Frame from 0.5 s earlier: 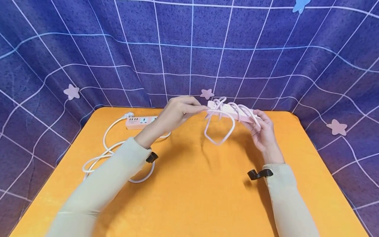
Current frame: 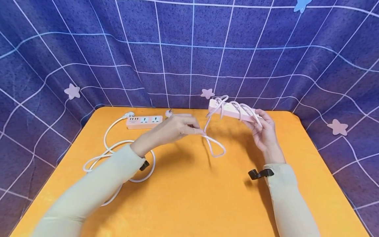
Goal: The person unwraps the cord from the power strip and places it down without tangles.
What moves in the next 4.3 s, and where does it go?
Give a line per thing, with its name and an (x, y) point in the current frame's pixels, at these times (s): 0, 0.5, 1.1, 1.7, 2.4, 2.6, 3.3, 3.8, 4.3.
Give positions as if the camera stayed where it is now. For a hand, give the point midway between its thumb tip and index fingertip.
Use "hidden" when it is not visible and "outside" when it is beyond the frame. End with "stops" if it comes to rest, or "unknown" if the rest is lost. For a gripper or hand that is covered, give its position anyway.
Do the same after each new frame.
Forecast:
left hand: (197, 133) (191, 151) (182, 171) (170, 159) (181, 142) (176, 119) (185, 108) (187, 115) (189, 115)

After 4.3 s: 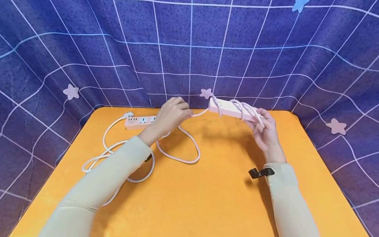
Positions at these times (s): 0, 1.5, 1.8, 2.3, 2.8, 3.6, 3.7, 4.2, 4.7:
left hand: (188, 115) (187, 99) (187, 96) (191, 94) (197, 105) (189, 146) (189, 150) (192, 160) (194, 165)

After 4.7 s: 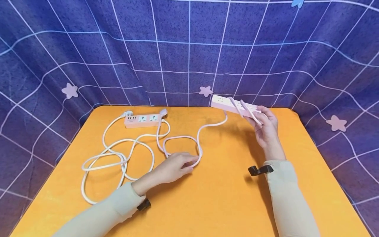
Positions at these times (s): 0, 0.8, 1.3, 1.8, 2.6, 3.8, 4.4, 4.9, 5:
left hand: (193, 163) (186, 134) (197, 121) (199, 121) (201, 125) (199, 118) (196, 108) (194, 101) (194, 100)

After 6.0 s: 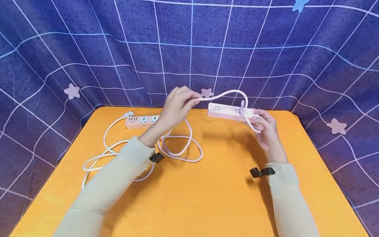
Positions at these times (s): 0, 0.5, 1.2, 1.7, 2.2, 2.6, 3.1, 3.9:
pink power strip with pink cord: (235, 113) (235, 112) (239, 109) (240, 108) (239, 109) (237, 110) stops
left hand: (196, 99) (196, 108) (193, 134) (192, 137) (192, 131) (190, 131) (190, 132) (199, 123)

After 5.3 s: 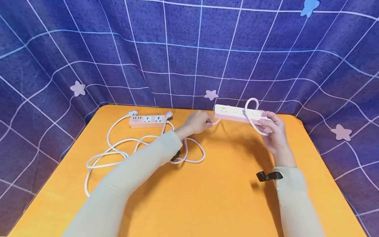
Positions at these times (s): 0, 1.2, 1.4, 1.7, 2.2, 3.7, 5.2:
pink power strip with pink cord: (241, 115) (262, 122) (263, 123) (261, 123) (256, 125) stops
left hand: (209, 124) (222, 112) (223, 123) (219, 145) (208, 167) (209, 193) (208, 170)
right hand: (257, 118) (276, 123) (277, 123) (273, 124) (266, 124) (262, 126) (262, 125)

